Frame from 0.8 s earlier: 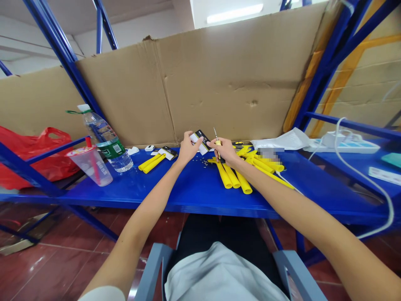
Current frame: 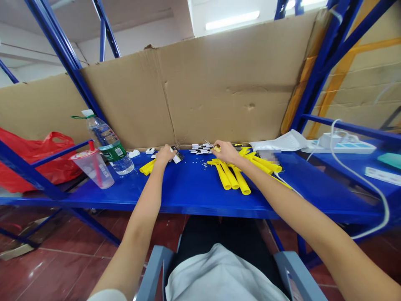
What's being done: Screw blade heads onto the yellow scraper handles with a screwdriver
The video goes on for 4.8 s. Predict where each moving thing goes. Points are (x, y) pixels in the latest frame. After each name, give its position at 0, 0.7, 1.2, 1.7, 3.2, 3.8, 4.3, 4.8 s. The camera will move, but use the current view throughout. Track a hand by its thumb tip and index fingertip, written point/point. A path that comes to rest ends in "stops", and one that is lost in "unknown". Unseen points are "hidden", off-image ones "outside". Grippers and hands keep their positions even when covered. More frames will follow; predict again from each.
yellow scraper with black-and-white card sleeve: (174, 156) (164, 164) stops
yellow-and-black screwdriver: (216, 148) (218, 153) (216, 148) (215, 142) (218, 139) (221, 136) (223, 136) (218, 152)
yellow T-shaped scraper handle: (230, 176) (229, 175) (214, 171) (210, 166) (213, 161) (208, 154) (201, 154) (192, 153)
yellow T-shaped scraper handle: (222, 176) (222, 175) (208, 177) (212, 176) (232, 182) stops
left hand: (176, 151)/(169, 150) (186, 162)/(185, 160) (182, 162)/(185, 162) (187, 164)/(188, 163) (220, 168)/(219, 166) (213, 143)/(213, 152) (210, 142)/(210, 145) (193, 129)/(195, 137)
right hand: (212, 150)/(213, 149) (210, 163)/(218, 160) (207, 149)/(212, 150) (207, 143)/(213, 146) (210, 139)/(214, 138) (212, 135)/(217, 137) (211, 136)/(215, 139) (208, 153)/(213, 152)

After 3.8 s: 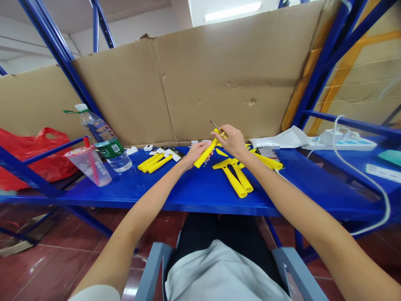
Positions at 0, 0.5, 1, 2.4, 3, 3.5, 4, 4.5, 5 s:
yellow-and-black screwdriver: (221, 133) (224, 133) (218, 149) (221, 151) (231, 147) (232, 148) (234, 144) (231, 145) (225, 145)
yellow T-shaped scraper handle: (207, 151) (201, 151) (192, 150) (192, 157) (195, 157) (197, 157) stops
left hand: (213, 140)/(212, 149) (209, 139)/(209, 142) (192, 126)/(194, 134) (190, 141)/(194, 137) (190, 139)/(197, 140) (180, 131)/(200, 139) (203, 144)/(200, 142) stops
right hand: (212, 132)/(217, 134) (210, 133)/(215, 136) (208, 151)/(213, 149) (218, 155)/(219, 155) (228, 153)/(230, 149) (233, 154)/(232, 152) (229, 151)/(232, 142) (229, 152)/(229, 143) (226, 151)/(229, 149)

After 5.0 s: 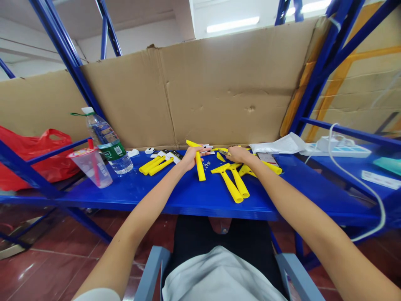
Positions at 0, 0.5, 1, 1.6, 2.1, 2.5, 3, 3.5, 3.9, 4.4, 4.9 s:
yellow-and-black screwdriver: (226, 150) (220, 150) (223, 154) (228, 140) (221, 144) (219, 148) (217, 148) (216, 151) (215, 151) (217, 147) (218, 148)
gray metal scraper blade: hidden hidden (216, 153) (214, 132) (209, 136) (209, 137) (206, 141) (205, 141) (206, 143) stops
small yellow blade clamp plate: (221, 157) (221, 157) (219, 151) (215, 141) (206, 142) (207, 143) (203, 147) (204, 147) (203, 146) stops
right hand: (226, 156)/(229, 153) (221, 151)/(222, 151) (220, 158)/(223, 156) (214, 137)/(219, 138) (208, 140)/(214, 145) (206, 143)/(211, 149) (204, 145)/(207, 151) (204, 143)/(212, 154) (203, 146)/(208, 155) (209, 146)/(206, 136) (210, 146)/(207, 144)

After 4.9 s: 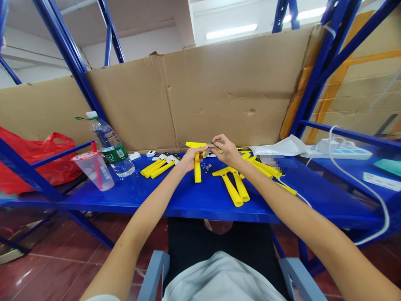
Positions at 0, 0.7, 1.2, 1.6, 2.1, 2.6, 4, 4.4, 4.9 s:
left hand: (210, 146)/(207, 147) (204, 137)/(215, 152) (214, 149)/(216, 157) (215, 149)/(215, 157) (214, 147)/(216, 155) (212, 147)/(215, 156) (213, 147)/(212, 153) (213, 148)/(213, 153) (212, 148)/(215, 148)
right hand: (212, 149)/(209, 146) (208, 149)/(215, 151) (209, 155)/(214, 156) (209, 154)/(215, 155) (210, 152)/(211, 151) (210, 153)/(211, 151) (211, 149)/(213, 150) (211, 150)/(211, 148) (211, 151)/(210, 147)

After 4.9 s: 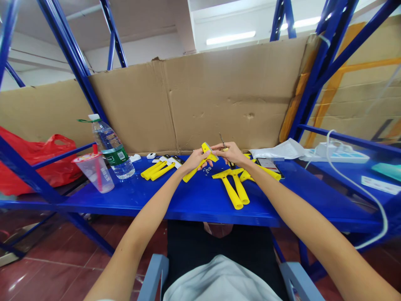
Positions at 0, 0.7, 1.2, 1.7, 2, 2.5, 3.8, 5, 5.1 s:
yellow-and-black screwdriver: (225, 149) (224, 149) (224, 149) (220, 155) (216, 156) stops
yellow T-shaped scraper handle: (197, 166) (197, 165) (196, 166) (190, 159) (188, 159) (185, 165) (187, 169) (190, 174) (191, 174)
gray metal scraper blade: hidden hidden (209, 147) (199, 140) (195, 140) (190, 147) hidden hidden hidden
small yellow blade clamp plate: (209, 151) (208, 150) (208, 151) (198, 142) (194, 143) (190, 151) (195, 155) (203, 161) (204, 161)
left hand: (212, 151)/(215, 151) (213, 150)/(211, 153) (214, 153)/(209, 154) (202, 143)/(198, 146) (197, 142)/(193, 146) (192, 149)/(189, 154) (198, 155)/(195, 159) (207, 161)/(202, 164) (207, 161)/(202, 165)
right hand: (211, 154)/(210, 150) (209, 152)/(211, 152) (209, 152)/(213, 153) (217, 161)/(216, 161) (214, 168)/(212, 166) (211, 168)/(209, 168) (210, 161)/(210, 161) (202, 165)/(208, 163) (202, 166)/(208, 163)

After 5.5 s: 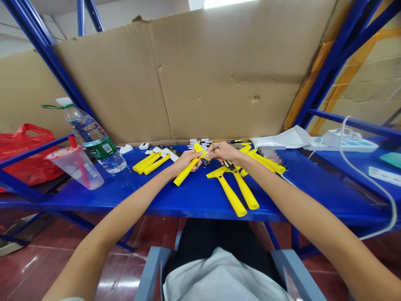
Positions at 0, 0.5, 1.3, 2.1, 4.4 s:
yellow-and-black screwdriver: (219, 153) (224, 140) (226, 142) (215, 150) (215, 153)
yellow T-shaped scraper handle: (189, 168) (197, 154) (197, 155) (187, 162) (189, 163)
small yellow blade clamp plate: (202, 152) (208, 139) (206, 140) (200, 147) (198, 150)
clear plastic cup with red lid and straw: (78, 167) (78, 167) (78, 167) (78, 167) (160, 199)
left hand: (205, 152)/(201, 156) (198, 152)/(197, 151) (209, 151)/(207, 149) (199, 142)/(195, 146) (160, 173)/(164, 151)
right hand: (201, 158)/(208, 154) (209, 143)/(214, 145) (211, 141)/(212, 144) (199, 150)/(203, 154) (198, 154)/(202, 152)

